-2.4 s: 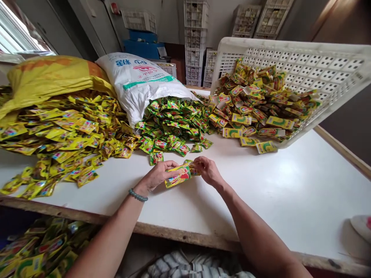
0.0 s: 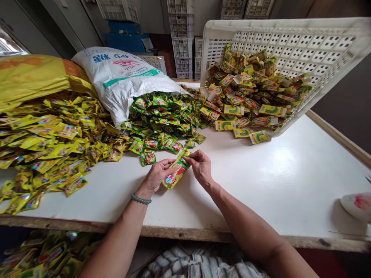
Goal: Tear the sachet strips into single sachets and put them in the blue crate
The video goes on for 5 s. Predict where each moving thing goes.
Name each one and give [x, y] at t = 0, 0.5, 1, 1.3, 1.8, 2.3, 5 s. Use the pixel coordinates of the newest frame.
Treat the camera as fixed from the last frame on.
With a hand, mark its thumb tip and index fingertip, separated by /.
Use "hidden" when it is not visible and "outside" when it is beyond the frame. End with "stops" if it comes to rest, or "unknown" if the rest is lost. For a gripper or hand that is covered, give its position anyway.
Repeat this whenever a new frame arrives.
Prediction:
left hand: [181, 168]/[181, 162] [180, 167]/[181, 162] [178, 165]/[179, 161] [179, 167]/[179, 163] [177, 162]/[172, 158] [173, 160]/[169, 156] [176, 164]/[170, 154]
right hand: [185, 155]/[190, 160] [184, 159]/[185, 163] [179, 161]/[179, 161] [172, 165]/[176, 171] [175, 166]/[178, 170] [177, 162]/[176, 163] [216, 115]/[217, 113]

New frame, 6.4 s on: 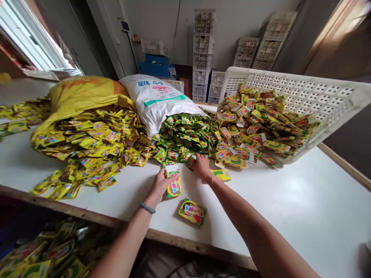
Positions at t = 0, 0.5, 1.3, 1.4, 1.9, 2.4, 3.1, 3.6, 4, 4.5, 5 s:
yellow-green Twins candy box: [173, 185] [167, 199] [107, 220] [105, 222] [117, 218] [98, 215] [168, 195] [180, 192] [188, 190] [189, 185] [190, 187]
green candy sachet: [191, 162] [175, 173] [86, 205] [81, 207] [92, 202] [78, 200] [173, 178] [193, 178] hidden hidden hidden
yellow candy sachet: hidden hidden hidden hidden hidden [125, 184] [196, 174] [197, 173] [197, 171] [196, 173] [191, 177]
left hand: [181, 173]/[174, 169] [174, 188]/[171, 180] [76, 208]/[89, 205] [73, 209]/[85, 207] [82, 205]/[89, 207] [75, 200]/[81, 203] [178, 182]/[174, 179] unknown
right hand: [192, 163]/[194, 156] [172, 173]/[176, 171] [61, 183]/[58, 173] [49, 192]/[44, 182] [74, 193]/[70, 184] [131, 186]/[124, 185] [191, 174]/[193, 172] [199, 178]/[196, 176] [198, 174]/[197, 169] [195, 171]/[204, 177] [195, 173]/[194, 179]

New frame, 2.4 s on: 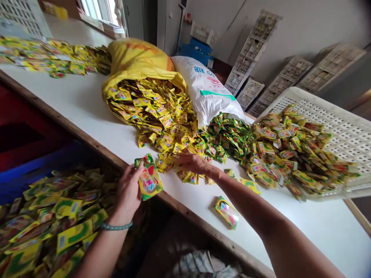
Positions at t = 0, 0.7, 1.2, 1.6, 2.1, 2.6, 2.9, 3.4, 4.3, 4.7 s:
yellow-green Twins candy box: [150, 181] [213, 188] [221, 188] [226, 189] [230, 186] [229, 187] [231, 182] [232, 183] [232, 190] [233, 191]
green candy sachet: [144, 162] [221, 175] [231, 180] hidden hidden hidden hidden hidden hidden hidden
yellow candy sachet: [174, 162] [236, 178] [236, 177] [238, 176] [239, 177] [232, 179] hidden hidden hidden hidden
left hand: [146, 162]/[142, 165] [228, 180]/[219, 175] unknown
right hand: [180, 166]/[173, 162] [233, 177]/[232, 175] [237, 183]/[235, 180] [239, 179]/[238, 173] [242, 176]/[246, 184] [240, 178]/[234, 182] [243, 177]/[237, 173] [243, 178]/[237, 174] [244, 181]/[238, 179] [245, 183]/[238, 180]

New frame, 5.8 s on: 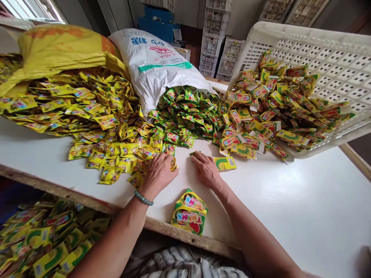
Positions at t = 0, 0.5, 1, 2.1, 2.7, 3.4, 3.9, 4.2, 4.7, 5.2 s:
yellow-green Twins candy box: [224, 164] [224, 164] [224, 164] [224, 164] [224, 164] [224, 164] [190, 169] [188, 160] [197, 173] [200, 174]
green candy sachet: [195, 155] [203, 163] [199, 170] [204, 165] [203, 170] [205, 165] [207, 163] [208, 160] [210, 161] [206, 162]
yellow candy sachet: [172, 164] [175, 165] [185, 168] [190, 171] [195, 173] [193, 158] hidden hidden hidden hidden
left hand: [177, 167]/[175, 164] [176, 171]/[183, 161] [192, 164]/[188, 165] [197, 164]/[194, 166] [203, 177]/[200, 158] [188, 165]/[190, 153] [193, 173]/[184, 162] [189, 166]/[189, 158] [199, 168]/[198, 165] [203, 173]/[201, 167]
right hand: [198, 166]/[191, 157] [204, 158]/[204, 162] [196, 166]/[198, 166] [201, 164]/[207, 165] [200, 172]/[208, 177] [203, 164]/[203, 165] [206, 161]/[209, 165] [208, 158]/[208, 161] [210, 158]/[212, 162] [205, 161]/[208, 163]

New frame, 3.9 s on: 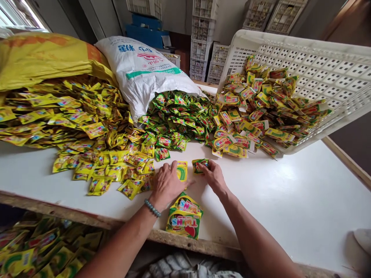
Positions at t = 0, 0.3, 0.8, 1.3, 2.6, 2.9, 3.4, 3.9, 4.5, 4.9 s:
yellow-green Twins candy box: [187, 205] [187, 205] [187, 205] [187, 205] [187, 205] [187, 205] [187, 205] [187, 205] [193, 212] [192, 218]
yellow-green Twins candy box: [183, 223] [183, 223] [183, 223] [183, 223] [183, 223] [183, 223] [183, 223] [183, 223] [187, 227] [186, 233]
yellow-green Twins candy box: [181, 172] [179, 164] [187, 175] [190, 176] [183, 177] [183, 180] [184, 179] [181, 182] [193, 211] [190, 216]
yellow-green Twins candy box: hidden hidden hidden hidden hidden hidden hidden hidden [221, 142] [197, 159]
left hand: [187, 176]/[178, 166] [182, 170]/[182, 162] [191, 171]/[191, 168] [196, 175]/[194, 169] [191, 172]/[187, 162] [188, 169]/[181, 159] [189, 168]/[186, 161] [189, 170]/[184, 156] [198, 237]/[199, 200] [191, 249]/[190, 212]
right hand: [198, 163]/[202, 167] [200, 161]/[201, 163] [201, 160]/[204, 164] [197, 163]/[200, 165] [192, 166]/[193, 162] [188, 166]/[189, 170] [194, 167]/[191, 171] [187, 169]/[183, 162] [214, 145]/[224, 136] [202, 154]/[204, 150]

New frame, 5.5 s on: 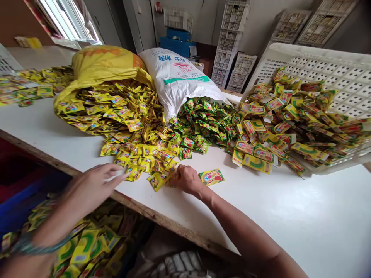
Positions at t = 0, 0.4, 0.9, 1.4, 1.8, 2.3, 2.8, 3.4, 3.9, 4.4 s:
yellow candy sachet: [173, 175] [212, 173] [225, 172] [233, 167] [232, 166] [232, 167] [231, 170] [229, 168] stops
green candy sachet: hidden [177, 143] [216, 167] [229, 169] [229, 169] [229, 170] [228, 174] [227, 172] hidden hidden
left hand: [138, 167]/[134, 169] [189, 153]/[184, 147] [217, 178]/[220, 165] [222, 180]/[217, 161] [213, 180]/[215, 163] [216, 182]/[216, 166] [223, 180]/[214, 175] [229, 183]/[221, 175] [227, 180]/[221, 171] [226, 179]/[220, 170]
right hand: [170, 182]/[175, 176] [214, 170]/[215, 172] [223, 171]/[224, 174] [235, 163]/[237, 168] [236, 163]/[238, 167] [233, 164]/[236, 170] [232, 166]/[238, 172] [228, 165]/[230, 171] [228, 165]/[230, 171] [227, 168]/[230, 172]

